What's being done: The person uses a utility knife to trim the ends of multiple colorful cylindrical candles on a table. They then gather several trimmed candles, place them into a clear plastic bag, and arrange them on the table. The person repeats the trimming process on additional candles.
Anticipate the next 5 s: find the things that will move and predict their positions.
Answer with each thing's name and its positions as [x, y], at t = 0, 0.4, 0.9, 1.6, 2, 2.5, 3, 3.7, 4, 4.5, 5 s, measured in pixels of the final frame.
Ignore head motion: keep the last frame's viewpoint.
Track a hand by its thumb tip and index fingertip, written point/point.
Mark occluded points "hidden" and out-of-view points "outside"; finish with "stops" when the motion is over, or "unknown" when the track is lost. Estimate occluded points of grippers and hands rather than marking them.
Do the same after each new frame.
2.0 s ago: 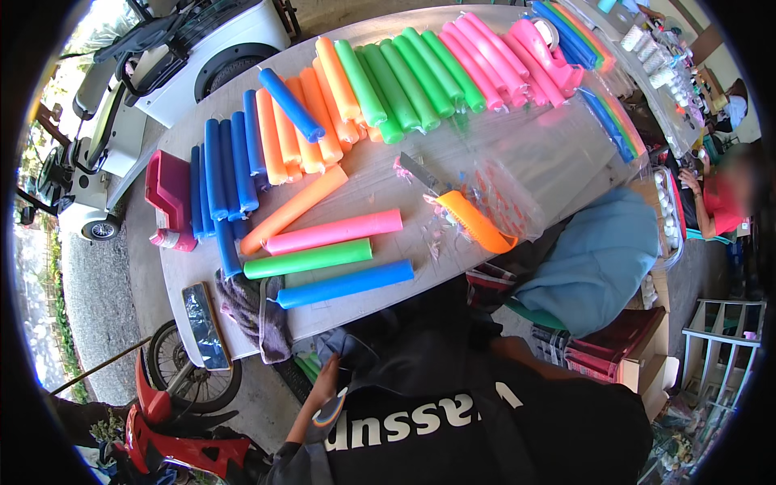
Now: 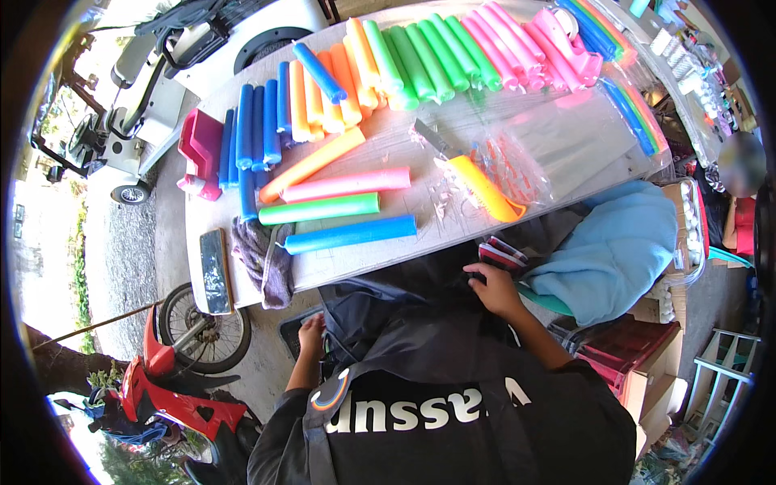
clear plastic bag with red print: [552, 152] [552, 152] [552, 152] [552, 152] [552, 152] [552, 152] [552, 152] [552, 152] [552, 152] [570, 141] [583, 155]
left hand: [316, 312]/[325, 313] [322, 317]/[329, 322] [310, 307]/[313, 317] [332, 291]/[322, 287] [155, 363]/[183, 325] [120, 310]/[126, 309] [113, 251]/[111, 242] outside outside [355, 305]/[368, 296] [361, 289]/[364, 285]
right hand: [472, 282]/[469, 269] [484, 242]/[487, 225] [483, 258]/[485, 236] [485, 293]/[477, 272] [658, 81]/[647, 70] outside outside [505, 105]/[483, 117] [552, 87]/[545, 82] [552, 175]/[555, 145] [578, 204]/[573, 179]

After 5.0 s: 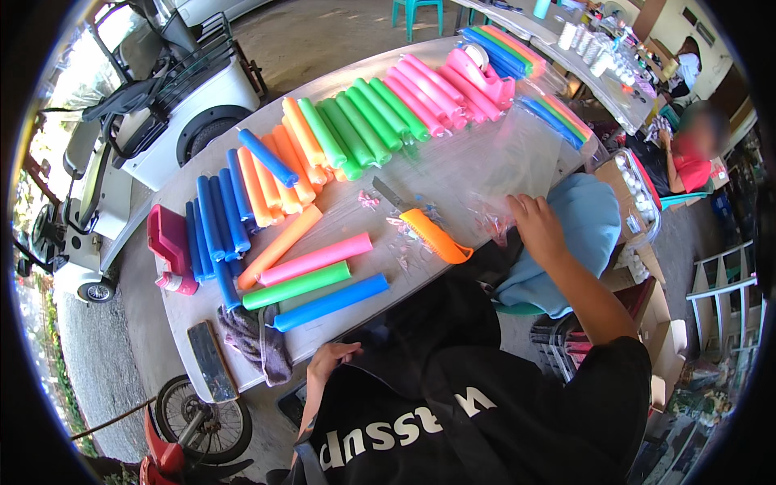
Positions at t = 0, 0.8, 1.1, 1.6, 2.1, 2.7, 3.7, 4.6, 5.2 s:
blue candle: [331, 303] [331, 303] [331, 303] [338, 306] [353, 320] [365, 328] [367, 331] [367, 329] [356, 291]
orange-handled utility knife: [418, 222] [418, 222] [418, 222] [417, 220] [438, 293] [437, 298] [433, 304] [428, 303] [444, 292]
clear plastic bag with red print: [515, 176] [606, 76] [534, 156] [524, 178] stops
left hand: [351, 352]/[352, 348] [322, 346]/[320, 334] [325, 334]/[317, 311] [327, 329]/[318, 305] [344, 361]/[338, 327] [366, 375]/[351, 337] [363, 380]/[354, 339] [353, 383]/[353, 340] [270, 321]/[263, 292]
right hand: [522, 220]/[511, 200] [635, 106]/[628, 79] [526, 203]/[516, 182] [442, 254]/[437, 223] [458, 313]/[447, 294] [462, 319]/[451, 298] [462, 324]/[445, 304] [453, 319]/[445, 304] [463, 309]/[455, 294]

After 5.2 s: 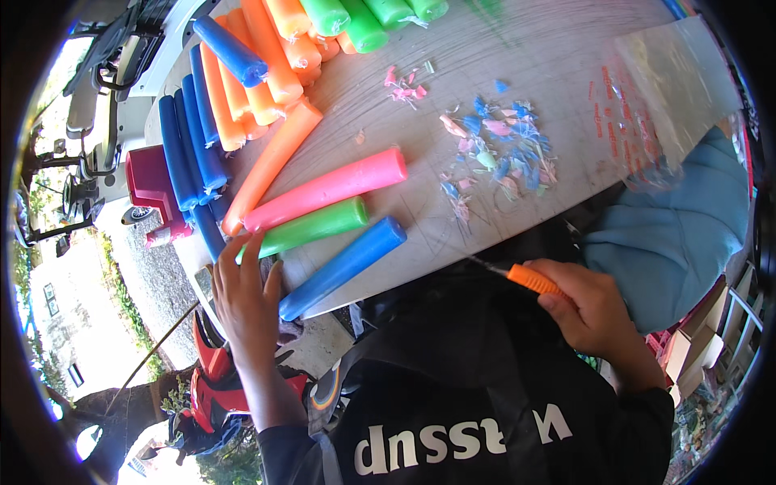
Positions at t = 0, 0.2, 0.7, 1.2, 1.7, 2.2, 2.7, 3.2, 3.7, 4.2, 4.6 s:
green candle: [303, 230] [302, 234] [348, 304] [373, 263] [396, 295] [395, 295] [402, 301] [413, 297] stops
orange-handled utility knife: [519, 274] [529, 240] [525, 261] [539, 237] [500, 292] [509, 294] [512, 296] [519, 295] [522, 297] [517, 297] [511, 292]
left hand: [272, 267]/[255, 236] [261, 263]/[249, 236] [321, 347]/[311, 322] [355, 319]/[337, 278] [367, 331]/[364, 304] [362, 325]/[365, 300] [368, 331]/[370, 305] [370, 328]/[379, 297] [368, 330]/[378, 298] [368, 329]/[381, 298] [371, 324]/[378, 301]
right hand: [538, 295]/[532, 262] [546, 274]/[543, 240] [549, 284]/[544, 251] [552, 273]/[554, 241] [522, 318]/[520, 278] [528, 319]/[526, 278] [532, 319]/[529, 284] [535, 320]/[536, 283] stops

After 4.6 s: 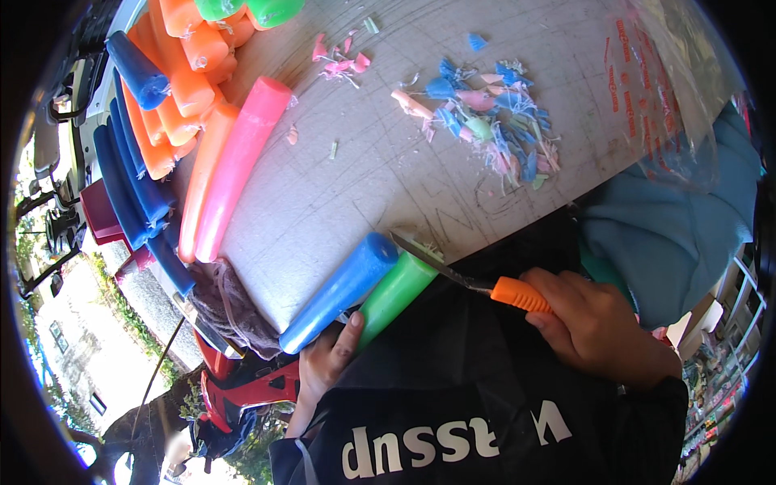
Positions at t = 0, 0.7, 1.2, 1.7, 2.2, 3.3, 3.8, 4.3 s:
blue candle: [338, 292] [338, 292] [249, 239] [260, 240] stops
green candle: [394, 293] [380, 284] [314, 260] [291, 247] stops
pink candle: [240, 166] [240, 166] [240, 166] [242, 168] [194, 207] [360, 288] [367, 287] [360, 289]
orange-handled utility knife: [503, 291] [483, 269] [521, 252] [525, 228] [511, 257] [474, 283] [479, 289] [471, 278]
left hand: [354, 325]/[356, 305] [344, 326]/[326, 300] [296, 296]/[260, 268] [221, 243]/[199, 210] [183, 268]/[149, 261] [350, 341]/[323, 315] [341, 343]/[329, 317] [338, 333]/[320, 314]
right hand: [535, 320]/[534, 282] [513, 302]/[518, 266] [548, 282]/[549, 250] [541, 272]/[552, 237] [537, 285]/[546, 246] [502, 310]/[501, 275] [501, 315]/[508, 282] [495, 303]/[508, 281]

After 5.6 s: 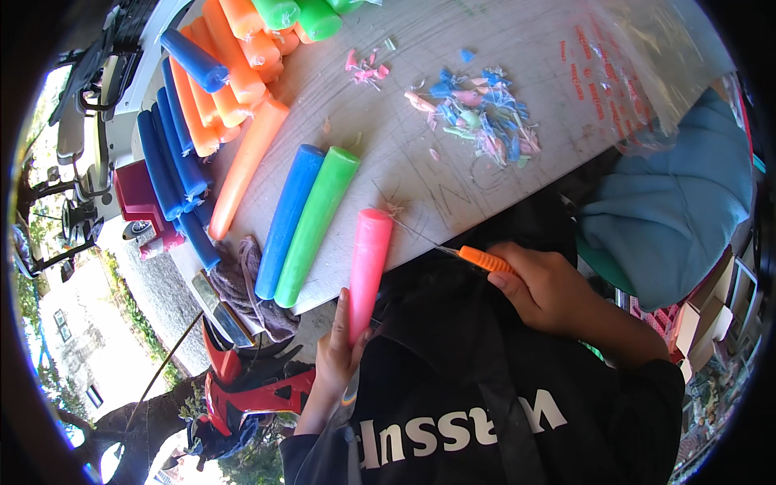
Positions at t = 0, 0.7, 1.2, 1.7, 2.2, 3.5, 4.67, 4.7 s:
blue candle: [287, 221] [287, 221] [287, 221] [287, 221] [287, 221] [268, 197] [266, 209] [266, 209]
green candle: [315, 226] [315, 226] [315, 226] [315, 226] [315, 226] [309, 180] [301, 178] [301, 178]
pink candle: [366, 273] [364, 267] [356, 266] [358, 276] [360, 279] [327, 211] [320, 214] [320, 214]
orange candle: [246, 166] [246, 166] [246, 166] [246, 166] [246, 166] [246, 166] [399, 294] [405, 291]
orange-handled utility knife: [469, 255] [452, 245] [508, 238] [471, 256] [472, 260] [520, 200] [520, 224] [520, 224]
left hand: [367, 331]/[333, 288] [356, 318]/[336, 291] [337, 311]/[332, 292] [353, 330]/[328, 295] [356, 333]/[330, 295] [311, 263]/[279, 236] [370, 337]/[357, 306] [385, 339]/[374, 306]
right hand: [490, 279]/[496, 265] [478, 270]/[498, 262] [520, 271]/[537, 258] [494, 280]/[511, 271] [488, 282]/[514, 272] [533, 242]/[541, 225] [538, 252]/[536, 222] [538, 253]/[536, 222]

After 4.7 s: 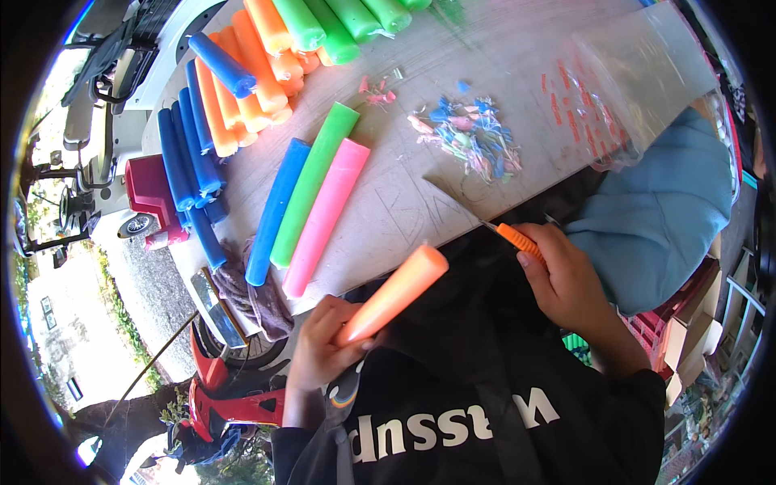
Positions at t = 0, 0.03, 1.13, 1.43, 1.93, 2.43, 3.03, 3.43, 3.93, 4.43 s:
orange candle: [393, 296] [398, 294] [384, 282] [383, 285] [382, 286] [378, 286] [375, 296] [379, 293] [367, 285] [362, 242]
orange-handled utility knife: [506, 232] [506, 232] [481, 263] [480, 263] [471, 264] [522, 251] [484, 270] [470, 257] [488, 253] [540, 103]
left hand: [363, 335]/[352, 306] [377, 338]/[368, 306] [365, 331]/[357, 290] [353, 325]/[357, 297] [352, 318]/[350, 293] [348, 319]/[344, 301] [343, 306]/[346, 297] [343, 296]/[348, 292] [352, 301]/[351, 283] [339, 281]/[332, 259]
right hand: [521, 257]/[520, 230] [521, 257]/[520, 230] [501, 285]/[498, 257] [497, 283]/[499, 257] [489, 290]/[501, 260] [522, 275]/[535, 252] [496, 289]/[507, 267] [483, 282]/[499, 258] [498, 275]/[509, 251] [560, 167]/[569, 100]

